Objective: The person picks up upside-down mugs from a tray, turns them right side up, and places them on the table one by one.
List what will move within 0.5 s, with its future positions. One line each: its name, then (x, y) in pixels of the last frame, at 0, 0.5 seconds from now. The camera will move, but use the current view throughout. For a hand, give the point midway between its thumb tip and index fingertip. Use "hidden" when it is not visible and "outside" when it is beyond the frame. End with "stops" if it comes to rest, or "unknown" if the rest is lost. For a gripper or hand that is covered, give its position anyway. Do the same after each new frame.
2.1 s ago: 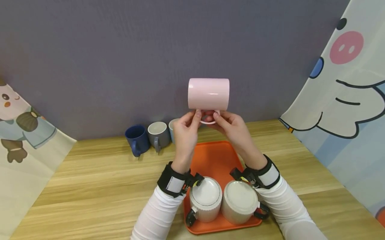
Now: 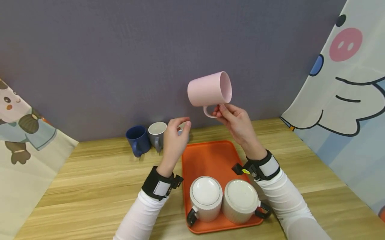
left hand: (191, 121) (193, 133)

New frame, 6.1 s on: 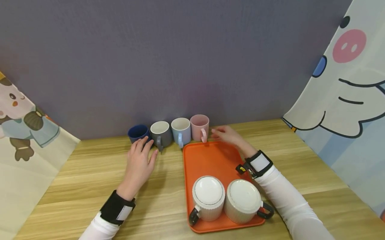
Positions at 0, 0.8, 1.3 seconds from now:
left hand: (156, 147) (172, 145) unknown
right hand: (213, 132) (227, 140) unknown

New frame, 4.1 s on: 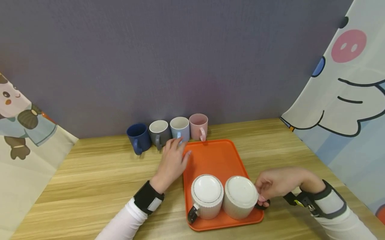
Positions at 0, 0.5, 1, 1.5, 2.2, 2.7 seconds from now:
white ribbed mug with black handle and rim: (240, 197) (239, 195) (237, 189) (236, 184) (232, 165) hidden
right hand: (264, 204) (263, 199) (261, 189) (259, 185) (254, 169) unknown

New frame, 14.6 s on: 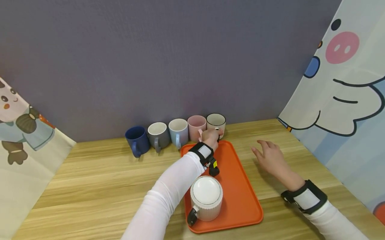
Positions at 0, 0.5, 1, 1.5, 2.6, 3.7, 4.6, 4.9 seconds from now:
right hand: (259, 146) (263, 146) (266, 147) (266, 148) (260, 148) (250, 144) (243, 143) (239, 141)

